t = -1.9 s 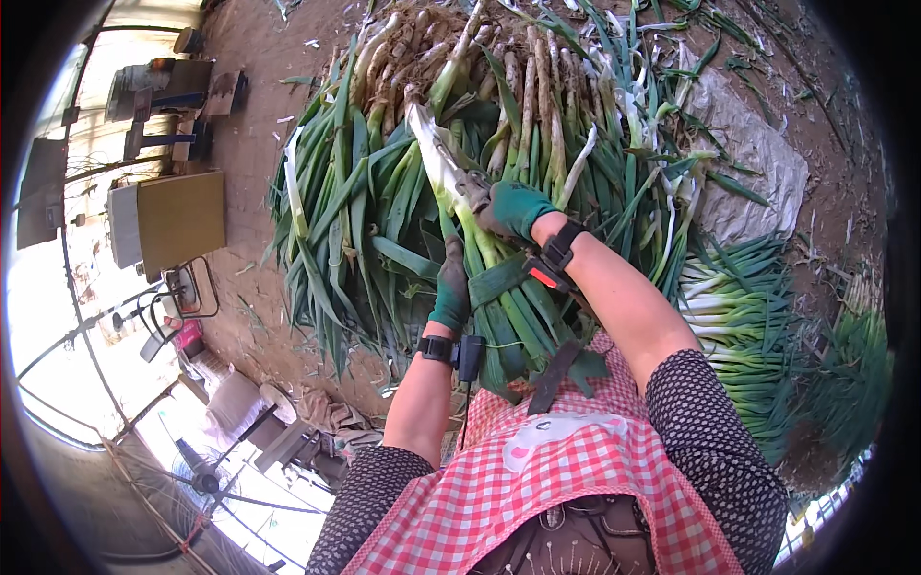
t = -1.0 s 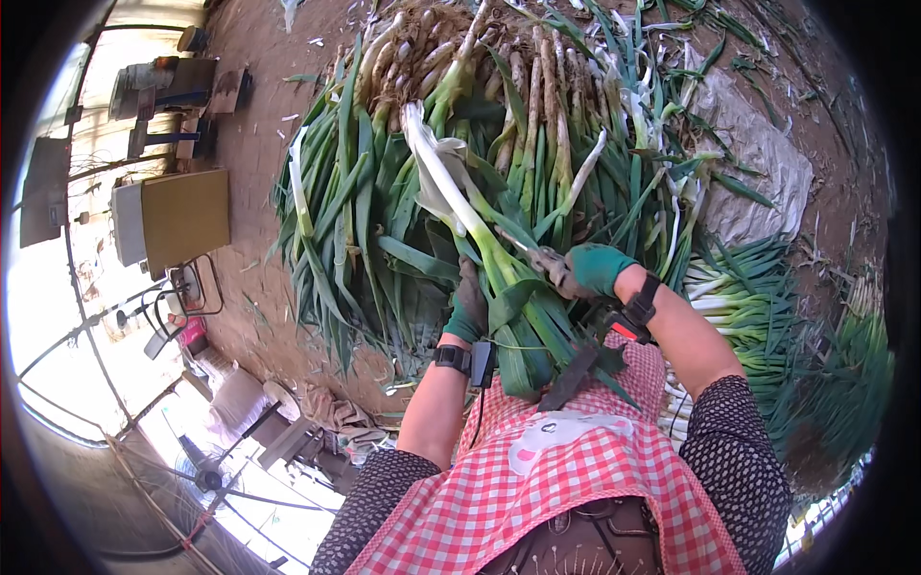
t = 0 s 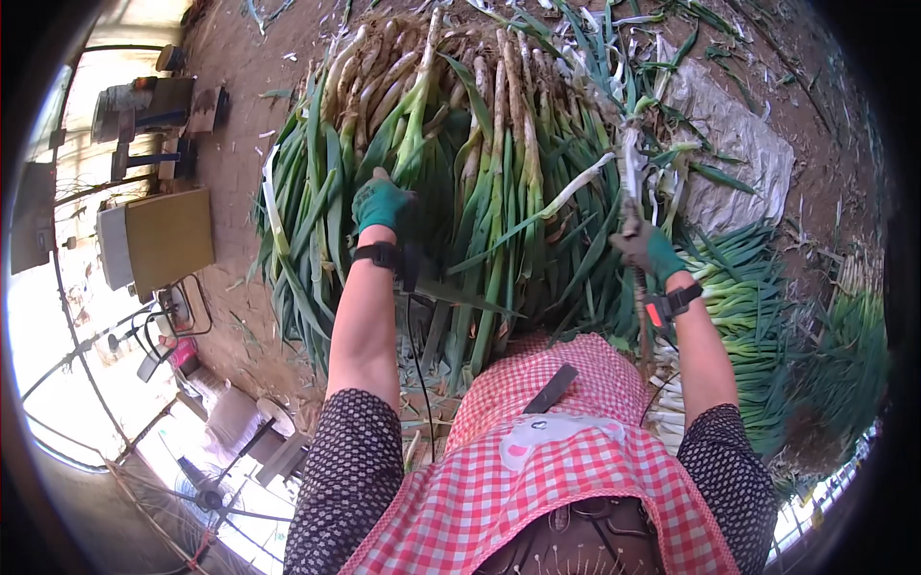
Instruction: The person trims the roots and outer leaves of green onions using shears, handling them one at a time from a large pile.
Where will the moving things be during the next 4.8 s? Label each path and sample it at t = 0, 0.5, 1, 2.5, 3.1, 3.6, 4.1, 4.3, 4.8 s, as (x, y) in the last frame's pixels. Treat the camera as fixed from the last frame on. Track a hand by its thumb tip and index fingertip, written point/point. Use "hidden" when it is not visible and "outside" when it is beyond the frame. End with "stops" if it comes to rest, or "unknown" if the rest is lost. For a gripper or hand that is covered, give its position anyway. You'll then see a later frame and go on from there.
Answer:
metal trimming tool with thin tip: (630, 218) (517, 301) (520, 252) (505, 250) (495, 189) (551, 231) (697, 251) (665, 250) (565, 239)
long green onion: (412, 132) (470, 243) (488, 208) (474, 230) (472, 251) (545, 242) (685, 266) (648, 267) (630, 255)
thick green onion with bent leaf: hidden hidden hidden (420, 143) (420, 143) (420, 143) (413, 132) (417, 132) (445, 176)
left hand: (407, 188)/(379, 173) (477, 288)/(457, 278) (507, 250)/(521, 247) (447, 247)/(489, 245) (453, 261)/(486, 262) (558, 317)/(563, 313) (416, 175)/(389, 161) (424, 191)/(403, 182) (435, 242)/(426, 237)
right hand: (611, 233)/(623, 233) (511, 312)/(519, 302) (522, 299)/(542, 246) (514, 291)/(524, 269) (501, 223)/(512, 216) (539, 256)/(545, 238) (671, 268)/(681, 245) (646, 276)/(662, 257) (559, 275)/(573, 255)

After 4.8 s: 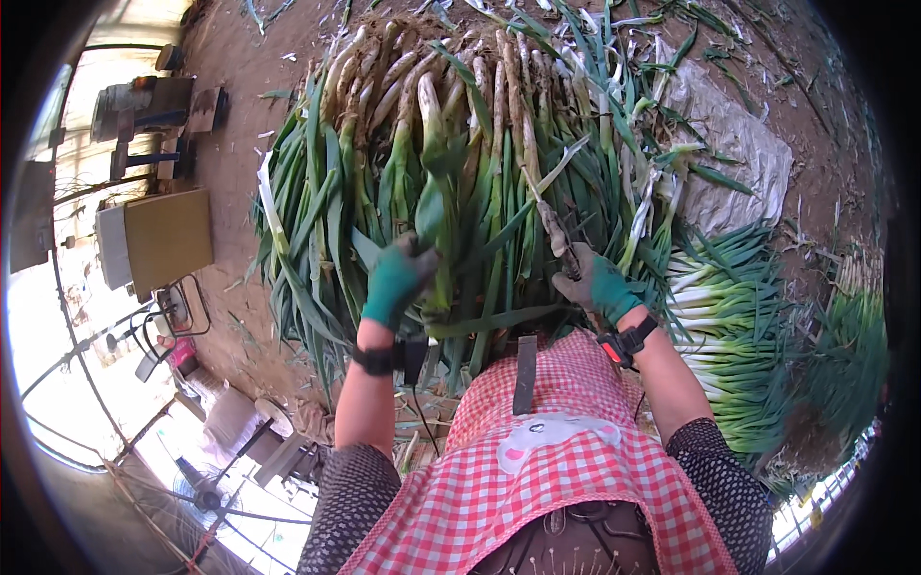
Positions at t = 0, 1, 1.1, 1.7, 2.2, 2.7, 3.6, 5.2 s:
metal trimming tool with thin tip: (557, 239) (479, 240) (475, 225) (515, 283) (480, 248) (458, 190) (501, 283) (680, 243)
thick green onion with bent leaf: (435, 180) (444, 229) (446, 228) (443, 225) (443, 252) (450, 257) (445, 243) (654, 253)
left hand: (426, 246)/(418, 242) (430, 279)/(434, 262) (435, 281)/(439, 264) (479, 276)/(435, 250) (466, 296)/(434, 279) (482, 306)/(460, 289) (469, 285)/(462, 266) (472, 206)/(446, 195)
right hand: (552, 275)/(565, 254) (482, 276)/(495, 264) (478, 261)/(491, 250) (524, 318)/(536, 302) (494, 291)/(508, 276) (459, 222)/(476, 217) (515, 314)/(528, 296) (670, 266)/(682, 251)

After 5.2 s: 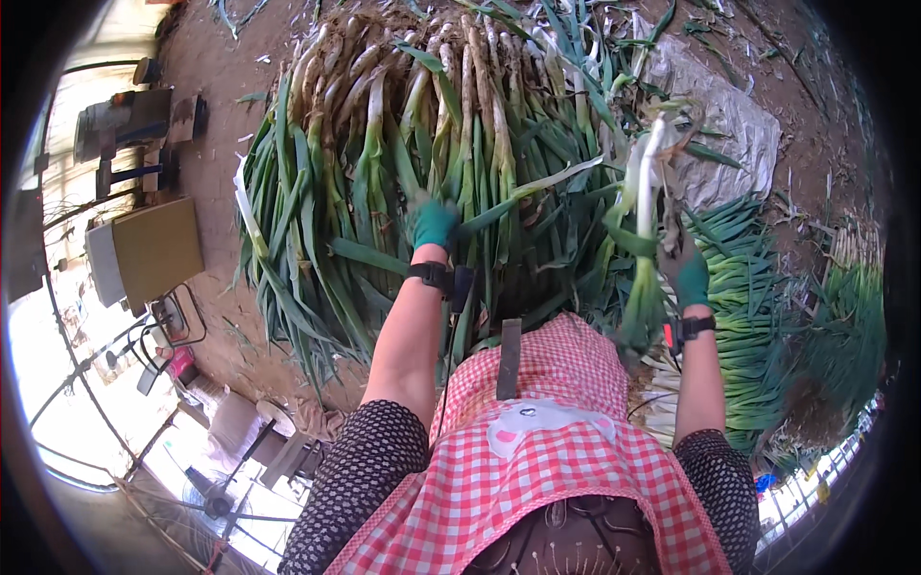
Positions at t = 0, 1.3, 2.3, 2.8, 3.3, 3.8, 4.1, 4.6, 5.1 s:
metal trimming tool with thin tip: (672, 227) (542, 243) (492, 163) (495, 166) (589, 211) (688, 215) (562, 230) (506, 269) (491, 188)
slender green onion: (465, 180) (476, 191) (479, 220) (479, 226) (569, 218) (649, 231) (643, 217) hidden hidden
green onion with long leaves: hidden hidden hidden hidden (457, 192) (463, 186) (474, 187) (462, 196) (472, 217)
left hand: (461, 194)/(435, 183) (488, 230)/(462, 216) (472, 267)/(488, 247) (478, 286)/(492, 263) (541, 293)/(537, 260) (464, 228)/(451, 223) (467, 228)/(459, 226) (448, 212)/(457, 215) (452, 218)/(465, 235)
right hand: (662, 250)/(674, 235) (541, 274)/(551, 265) (478, 184)/(500, 193) (489, 189)/(508, 199) (565, 237)/(567, 219) (664, 228)/(680, 220) (549, 263)/(562, 251) (500, 297)/(520, 297) (480, 207)/(504, 218)

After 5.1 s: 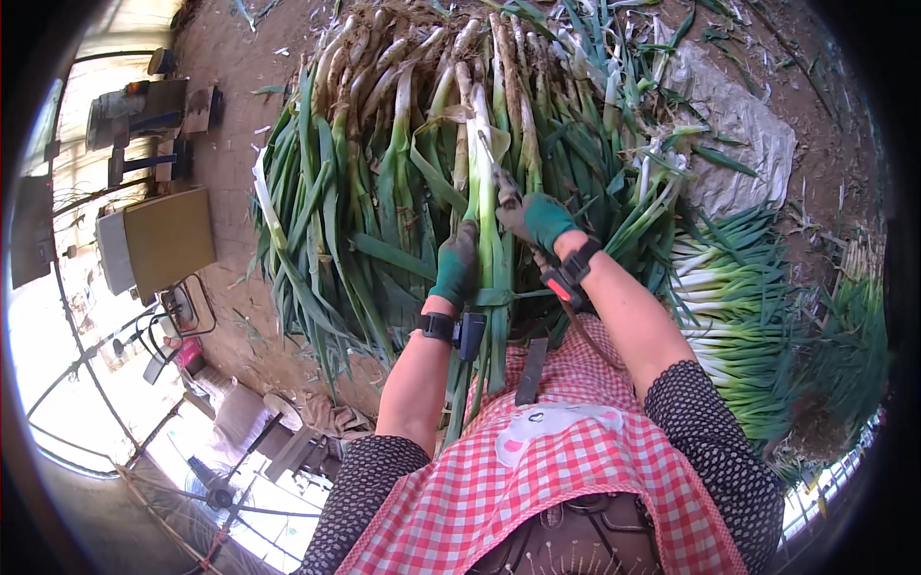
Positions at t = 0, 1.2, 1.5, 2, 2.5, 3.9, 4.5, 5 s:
metal trimming tool with thin tip: (505, 187) (502, 175) (682, 210) (636, 203) (529, 256) (526, 250) (523, 254) (505, 138)
green onion with long leaves: (486, 216) (513, 232) (647, 231) hidden hidden hidden hidden hidden
green onion with brown sheath: (460, 180) (460, 180) (460, 180) (458, 206) (476, 192) (485, 199) (482, 208) (493, 211)
left hand: (465, 216)/(478, 234) (504, 268)/(508, 272) (477, 232)/(467, 226) (457, 234)/(451, 235) (478, 209)/(477, 211) (497, 211)/(488, 195) (470, 207)/(479, 207) (479, 222)/(488, 223)
right hand: (494, 206)/(517, 217) (491, 200)/(503, 191) (633, 229)/(648, 198) (617, 222)/(628, 207) (518, 285)/(536, 289) (518, 280)/(537, 281) (516, 282)/(530, 281) (494, 151)/(512, 163)

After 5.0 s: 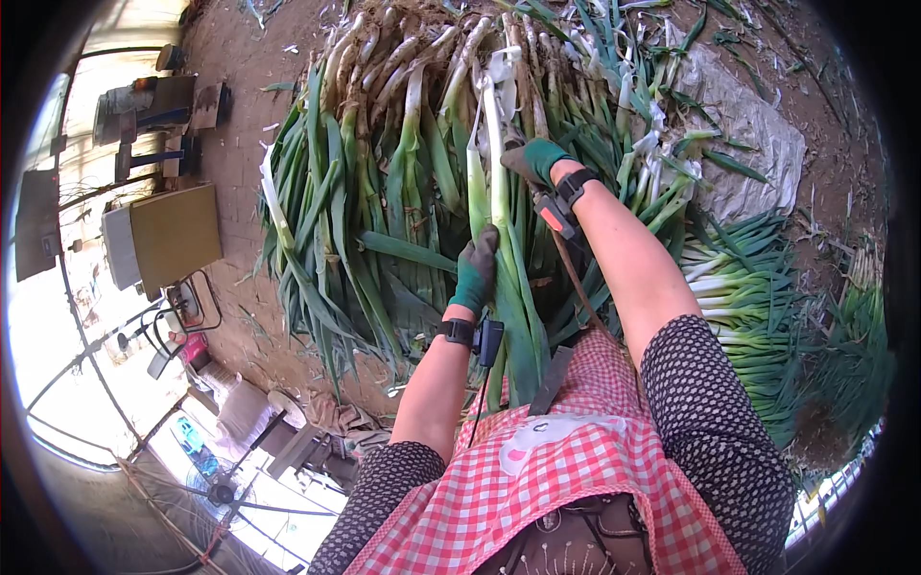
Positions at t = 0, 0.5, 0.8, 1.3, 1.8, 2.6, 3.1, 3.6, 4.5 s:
metal trimming tool with thin tip: (512, 139) (577, 166) (731, 193) (561, 238) (499, 248) (485, 265) (459, 182) (475, 202) (647, 211)
green onion with brown sheath: (499, 213) (568, 207) (718, 188) (641, 211) hidden hidden hidden hidden hidden
green onion with curved white stem: (409, 137) (409, 137) (390, 150) (451, 176) (461, 215) (444, 234) (458, 244) (492, 250) (638, 207)
left hand: (486, 224)/(495, 225) (577, 260)/(552, 218) (410, 189)/(377, 178) (466, 216)/(469, 216) (485, 252)/(481, 242) (433, 251)/(455, 253) (455, 263)/(473, 263) (528, 296)/(522, 288) (486, 212)/(483, 205)
right hand: (501, 153)/(519, 164) (557, 195)/(563, 190) (704, 200)/(714, 172) (553, 265)/(567, 263) (493, 277)/(518, 279) (486, 291)/(500, 286) (448, 200)/(476, 198) (471, 229)/(482, 211) (633, 231)/(651, 226)

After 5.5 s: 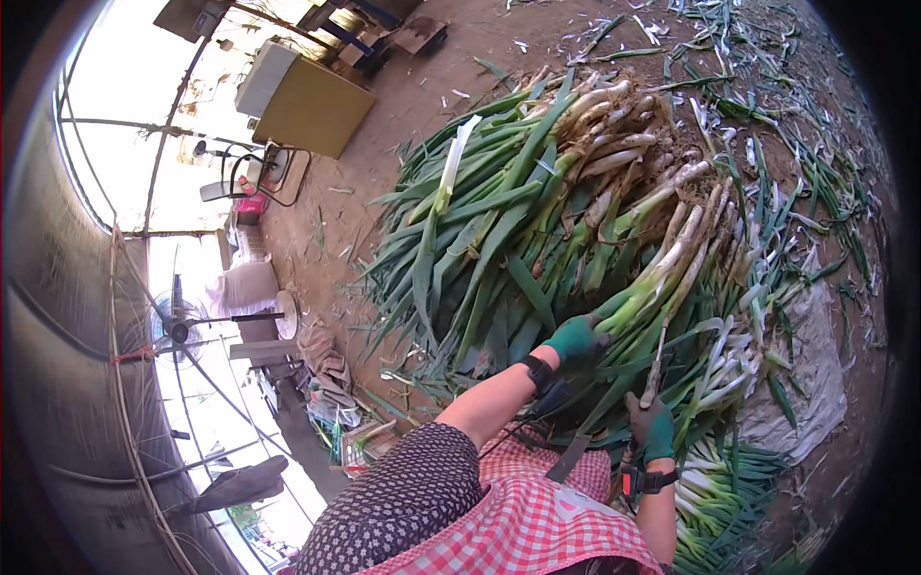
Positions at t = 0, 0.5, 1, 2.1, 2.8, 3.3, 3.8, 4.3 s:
metal trimming tool with thin tip: (652, 378) (624, 379) (647, 305) (789, 446) (670, 397) (616, 365) (616, 316) (624, 285)
leafy green onion: (633, 305) (623, 320) (615, 334) (761, 458) (713, 405) stops
green onion with pale stem: hidden hidden hidden hidden (655, 327) (594, 284) (597, 315) (584, 341)
left hand: (605, 335)/(605, 314) (610, 345)/(591, 310) (599, 350)/(593, 333) (539, 221)/(535, 208) (616, 371)/(618, 345) (589, 294)/(593, 299) (590, 305)/(596, 323) (574, 328)/(580, 343)
right hand: (623, 394)/(633, 401) (596, 394)/(604, 401) (625, 321)/(631, 324) (764, 438)/(778, 431) (651, 413)/(658, 415) (605, 382)/(610, 388) (613, 321)/(616, 335) (612, 304)/(616, 309)

